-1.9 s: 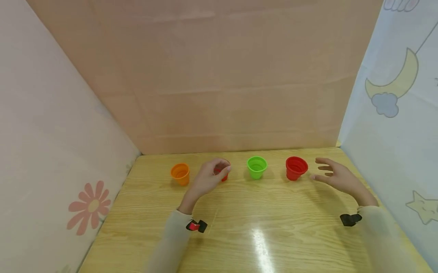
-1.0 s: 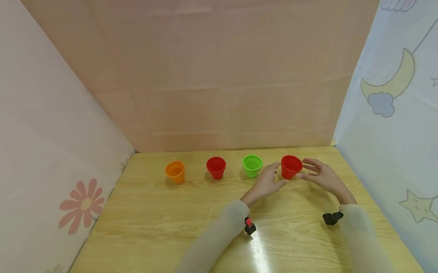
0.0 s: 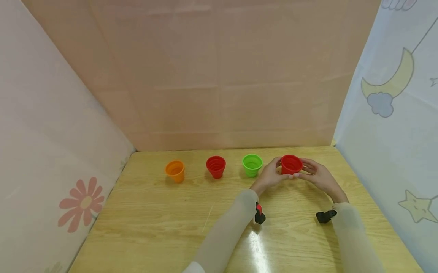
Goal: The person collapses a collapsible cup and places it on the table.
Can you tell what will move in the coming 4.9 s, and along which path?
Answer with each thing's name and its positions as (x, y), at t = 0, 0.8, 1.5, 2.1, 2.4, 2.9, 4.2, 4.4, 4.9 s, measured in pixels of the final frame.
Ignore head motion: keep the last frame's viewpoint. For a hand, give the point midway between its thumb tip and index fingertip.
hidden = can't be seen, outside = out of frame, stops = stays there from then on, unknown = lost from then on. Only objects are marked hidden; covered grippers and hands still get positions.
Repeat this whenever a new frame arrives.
red collapsible cup: (291, 165) (292, 166) (287, 164) (260, 173) (247, 178) (235, 185) (233, 190) (233, 191) (235, 196)
left hand: (296, 168) (296, 167) (290, 166) (262, 173) (248, 179) (235, 187) (233, 192) stops
right hand: (302, 167) (302, 168) (297, 167) (271, 176) (257, 181) (244, 188) (242, 193) stops

